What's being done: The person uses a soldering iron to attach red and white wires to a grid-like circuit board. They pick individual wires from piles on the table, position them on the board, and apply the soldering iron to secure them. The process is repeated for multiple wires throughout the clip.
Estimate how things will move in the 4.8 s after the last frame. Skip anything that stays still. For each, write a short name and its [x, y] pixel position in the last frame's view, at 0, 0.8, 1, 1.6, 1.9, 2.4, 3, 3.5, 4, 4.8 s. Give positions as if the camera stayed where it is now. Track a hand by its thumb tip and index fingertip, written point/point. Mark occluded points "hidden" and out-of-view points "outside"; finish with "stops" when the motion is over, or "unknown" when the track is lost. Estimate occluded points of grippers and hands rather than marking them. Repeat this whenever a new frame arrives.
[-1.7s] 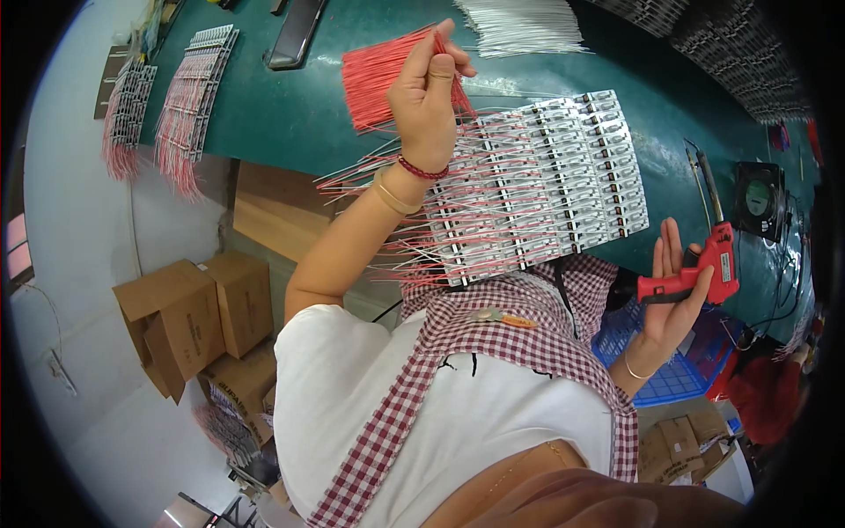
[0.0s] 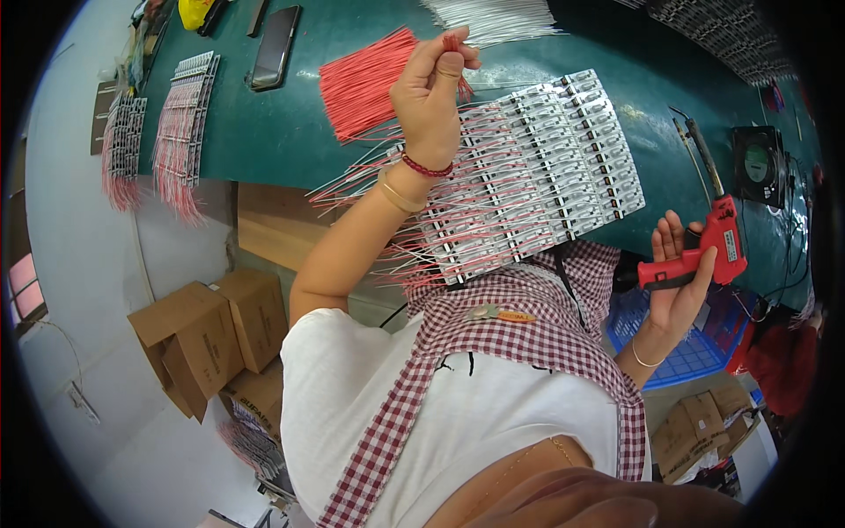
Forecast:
red soldering gun: [721, 224] [675, 182] [643, 164] [632, 180] [633, 182] [656, 191] [643, 202] [638, 202] [638, 205] [634, 199]
small bunch of red wires: [457, 63] [492, 108] [491, 110] [488, 112] [489, 113] [488, 109] [497, 127] stops
left hand: [454, 50]/[462, 35] [525, 105]/[538, 97] [527, 106]/[544, 98] [527, 108]/[542, 99] [529, 109]/[544, 100] [528, 108]/[543, 99] [540, 121]/[548, 113] stops
right hand: [714, 250]/[691, 224] [667, 219]/[652, 204] [626, 202]/[624, 208] [607, 226]/[621, 217] [608, 228]/[622, 217] [634, 232]/[639, 217] [618, 247]/[633, 232] [615, 248]/[631, 231] [614, 250]/[628, 233] [611, 244]/[624, 233]

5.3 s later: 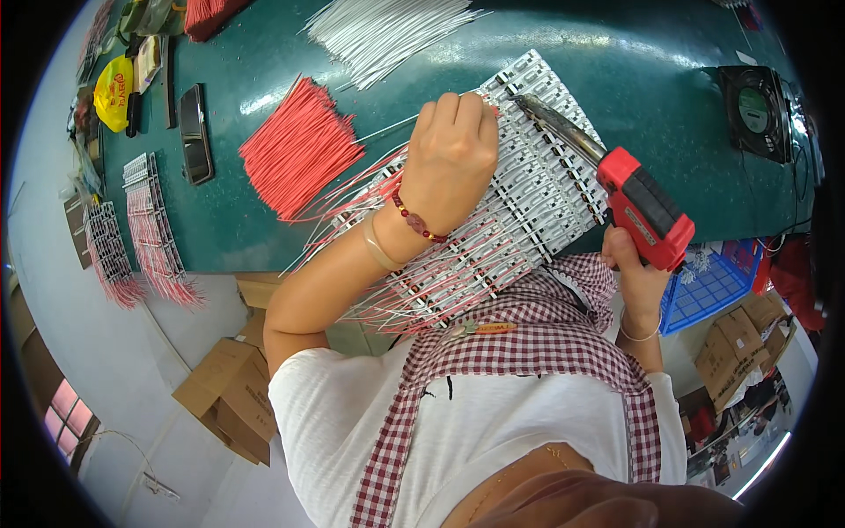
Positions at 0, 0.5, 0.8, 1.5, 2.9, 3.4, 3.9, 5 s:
red soldering gun: [623, 177] [612, 169] [751, 214] [811, 261] [614, 195] [629, 198] [618, 204] [635, 211]
small bunch of red wires: [440, 148] [441, 147] [445, 143] [259, 226] [446, 153] [446, 154] [453, 162] [456, 165]
left hand: [488, 125]/[487, 114] [484, 124]/[482, 112] [482, 126]/[483, 114] [299, 184]/[302, 166] [483, 140]/[492, 122] [485, 137]/[491, 121] [488, 149]/[500, 134] [491, 152]/[503, 131]
right hand: [601, 235]/[614, 209] [606, 218]/[608, 209] [735, 244]/[722, 210] [797, 255]/[792, 229] [594, 247]/[602, 224] [610, 245]/[616, 219] [598, 253]/[607, 231] [614, 256]/[621, 226]

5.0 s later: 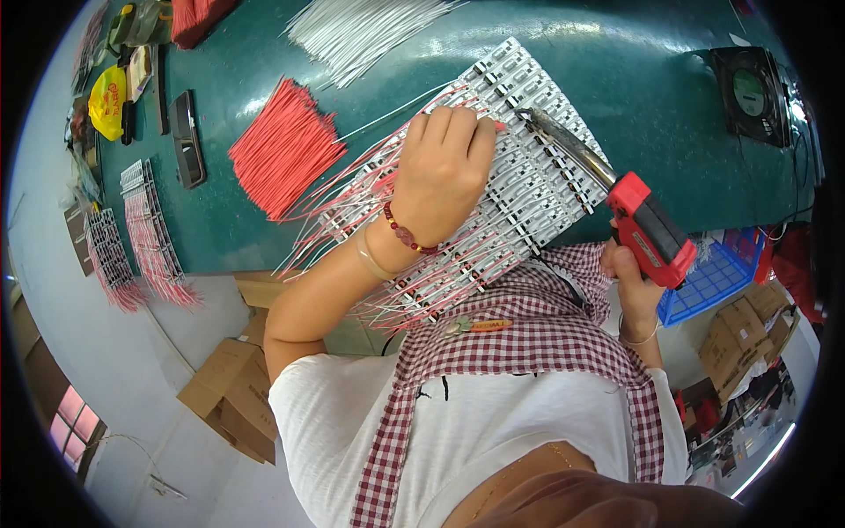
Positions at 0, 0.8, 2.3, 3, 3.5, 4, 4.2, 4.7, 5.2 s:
red soldering gun: [632, 202] [632, 212] [629, 225] [631, 225] [626, 227] [625, 229] [624, 234] [627, 236] [633, 242]
small bunch of red wires: [445, 158] [453, 167] [460, 174] [461, 176] [462, 179] [468, 185] [470, 185] [469, 185] [477, 191]
left hand: [480, 145]/[491, 123] [488, 152]/[498, 135] [499, 162]/[503, 153] [494, 162]/[506, 143] [495, 165]/[508, 149] [504, 173]/[516, 157] [505, 173]/[517, 158] [503, 172]/[515, 157] [509, 180]/[523, 164]
right hand: [611, 249]/[618, 217] [604, 260]/[612, 231] [602, 267]/[606, 245] [606, 266]/[617, 235] [605, 269]/[613, 239] [600, 268]/[606, 246] [599, 273]/[604, 254] [599, 272]/[604, 258] [605, 278]/[608, 260]

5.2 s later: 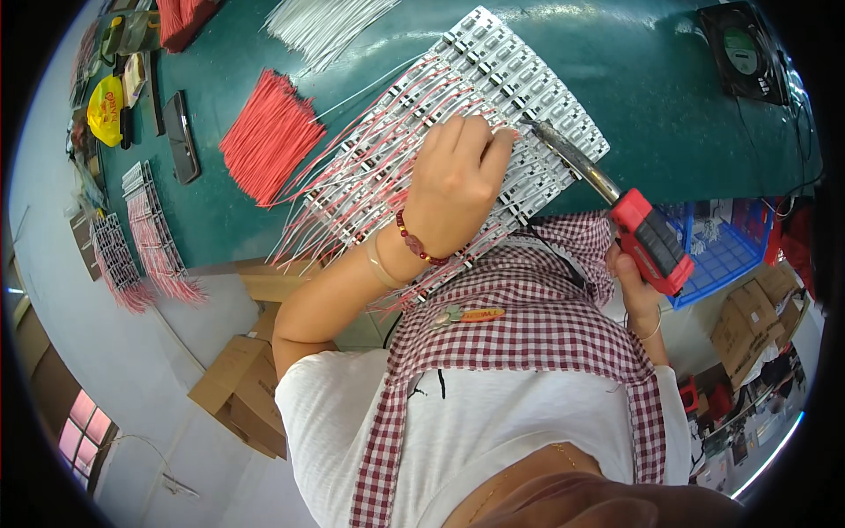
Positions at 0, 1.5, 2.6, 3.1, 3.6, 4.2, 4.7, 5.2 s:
red soldering gun: [635, 216] [628, 228] [627, 234] [641, 241] [627, 242] [638, 249] [627, 249] [622, 247]
small bunch of red wires: [461, 165] [471, 173] [479, 181] [478, 179] [488, 185] stops
left hand: [493, 152]/[507, 134] [508, 159]/[514, 150] [513, 169]/[522, 158] [515, 163]/[517, 160] [523, 173]/[530, 166] [529, 181]/[532, 179] [530, 178]/[535, 175] [528, 175]/[528, 175]
right hand: [607, 255]/[610, 237] [605, 267]/[608, 254] [605, 272]/[607, 256] [613, 277]/[615, 262] [606, 277]/[608, 259] [611, 285]/[612, 268] [604, 283]/[608, 268] [600, 283]/[604, 269]

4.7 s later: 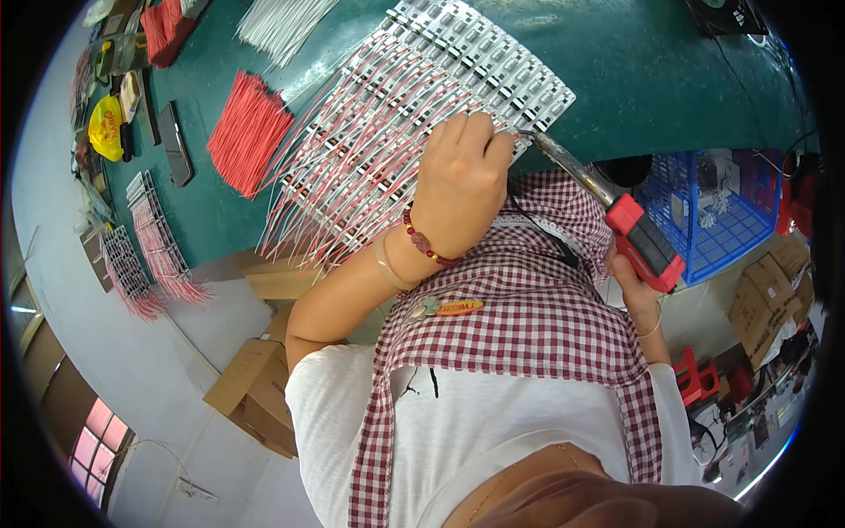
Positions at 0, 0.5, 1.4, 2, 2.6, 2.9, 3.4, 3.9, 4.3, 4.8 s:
red soldering gun: [627, 220] [621, 219] [629, 227] [625, 226] [644, 226] [689, 191] [730, 150] [728, 143] [738, 156] [756, 223]
grid circuit board with wires: [422, 123] [422, 123] [422, 123] [422, 123] [422, 123] [409, 144] [137, 328] [136, 238] [134, 248] [134, 248]
left hand: [505, 147]/[508, 142] [503, 144]/[501, 143] [503, 144]/[502, 138] [502, 145]/[501, 138] [503, 156]/[502, 126] [435, 200]/[447, 152] [131, 368]/[100, 333] [143, 241]/[135, 236] unknown
right hand: [605, 260]/[608, 243] [600, 260]/[604, 244] [603, 261]/[604, 249] [600, 261]/[602, 246] [617, 259]/[612, 234] [670, 229]/[658, 183] [712, 181]/[700, 141] [706, 172]/[695, 129] [719, 192]/[705, 147] [735, 247]/[729, 202]

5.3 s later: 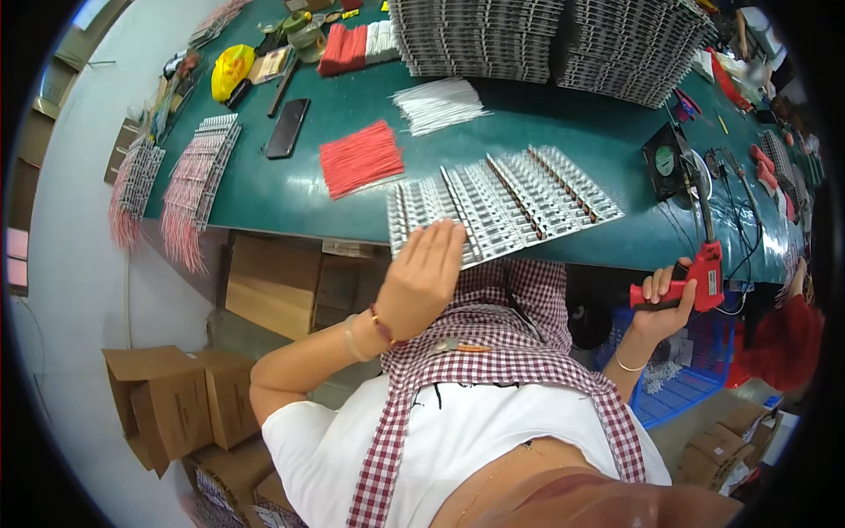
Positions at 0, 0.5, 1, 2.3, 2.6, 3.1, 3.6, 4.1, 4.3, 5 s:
red soldering gun: [705, 264] [637, 203] [650, 218] [640, 234] [633, 213] [622, 199] [634, 203] [639, 205] [598, 217] [524, 243]
bare grid circuit board: [499, 206] [525, 191] [523, 192] [539, 194] [539, 194] [523, 196] [519, 199] [517, 206] stops
small bunch of white wires: hidden hidden hidden [432, 106] [434, 129] [431, 240] [391, 189] [396, 181] [388, 223] [390, 228]
left hand: [446, 258]/[455, 223] [534, 254]/[534, 223] [453, 101]/[448, 100] [433, 97]/[437, 97] [431, 116]/[443, 122] [449, 251]/[453, 249] [395, 184]/[405, 186] [402, 179]/[407, 175] [408, 214]/[410, 204] [411, 226]/[422, 207]
right hand: [695, 280]/[682, 257] [636, 215]/[618, 205] [648, 233]/[631, 223] [633, 239]/[623, 228] [626, 218]/[617, 211] [615, 205]/[603, 199] [629, 212]/[616, 207] [643, 230]/[614, 224] [603, 230]/[581, 232] [513, 278]/[517, 268]

